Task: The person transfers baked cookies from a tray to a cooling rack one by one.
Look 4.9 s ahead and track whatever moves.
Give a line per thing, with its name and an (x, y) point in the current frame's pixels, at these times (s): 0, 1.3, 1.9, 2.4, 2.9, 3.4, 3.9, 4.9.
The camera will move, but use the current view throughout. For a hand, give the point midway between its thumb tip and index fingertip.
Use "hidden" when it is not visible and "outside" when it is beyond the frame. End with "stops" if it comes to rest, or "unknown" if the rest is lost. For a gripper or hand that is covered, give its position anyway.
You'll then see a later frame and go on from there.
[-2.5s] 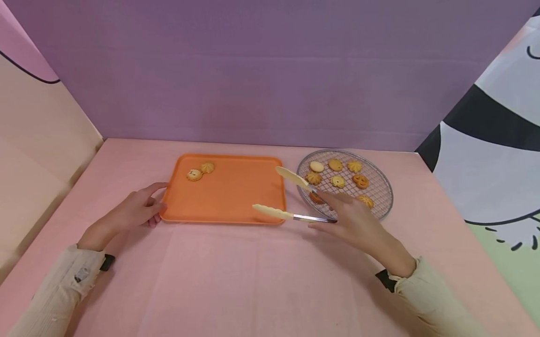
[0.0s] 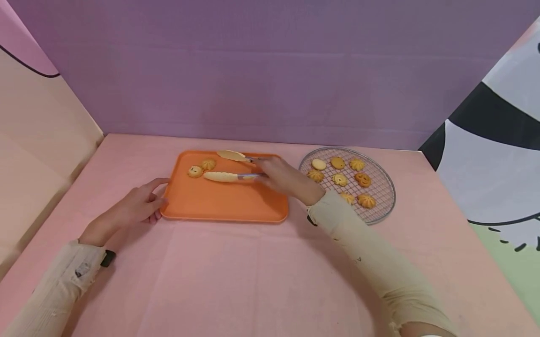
metal tongs with cream tips: (246, 168) (242, 170) (253, 171) (256, 174) (267, 177) (275, 181) (285, 185) (303, 202)
golden ridged flower cookie: (208, 165) (210, 168) (219, 167) (221, 167) (230, 171) (238, 173) (246, 175) (271, 196)
right hand: (261, 170) (259, 173) (266, 175) (269, 177) (284, 181) (295, 184) (305, 190) (323, 206)

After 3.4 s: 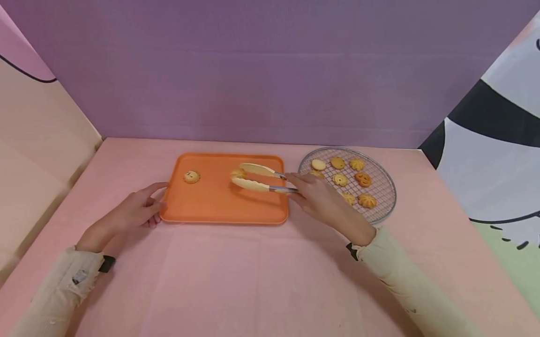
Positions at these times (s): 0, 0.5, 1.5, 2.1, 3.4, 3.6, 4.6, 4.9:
metal tongs with cream tips: (275, 183) (285, 186) (303, 203) (302, 204) (303, 204) (305, 202) (340, 193) (357, 194)
golden ridged flower cookie: (238, 174) (246, 177) (270, 197) (269, 196) (273, 198) (274, 196) (303, 178) (323, 175)
right hand: (295, 185) (305, 191) (323, 207) (322, 209) (328, 211) (328, 208) (361, 203) (376, 204)

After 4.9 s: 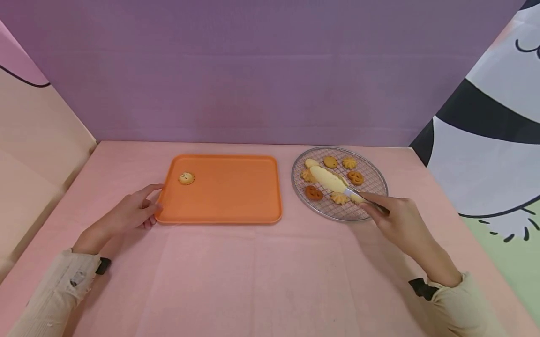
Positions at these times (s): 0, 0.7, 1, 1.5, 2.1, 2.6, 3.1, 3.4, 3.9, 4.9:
metal tongs with cream tips: (348, 192) (394, 195) (403, 199) (406, 202) (408, 202) (388, 196) (336, 195) (305, 197) (274, 193) (232, 181)
golden ridged flower cookie: (316, 174) (362, 180) (367, 185) (369, 187) stops
right hand: (368, 201) (410, 205) (418, 208) (422, 211) (423, 212) (400, 209) (356, 202) (329, 203) (294, 195) (249, 180)

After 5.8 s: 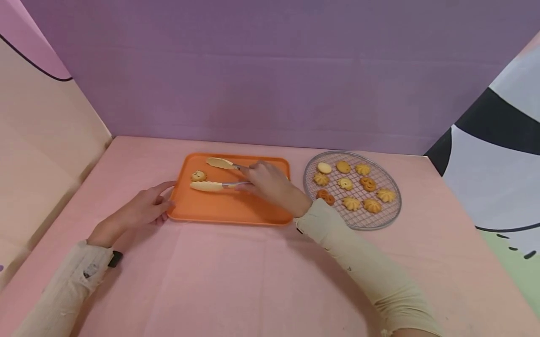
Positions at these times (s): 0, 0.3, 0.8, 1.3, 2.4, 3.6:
metal tongs with cream tips: (231, 176) (228, 178) (228, 179) (235, 173) (271, 179) (330, 189)
round chocolate chip cookie: (198, 176) (198, 175) (198, 175) (205, 167) (237, 169) (297, 171)
right hand: (247, 178) (245, 180) (246, 182) (251, 176) (288, 184) (345, 194)

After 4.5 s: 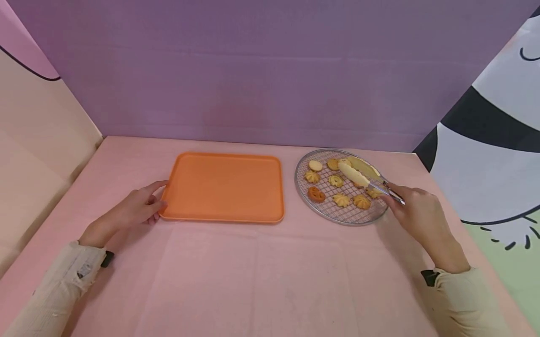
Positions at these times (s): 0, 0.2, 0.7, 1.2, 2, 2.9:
metal tongs with cream tips: hidden (386, 183) (400, 186) (402, 189) (403, 190) hidden
round chocolate chip cookie: hidden (355, 164) (371, 168) (371, 171) stops

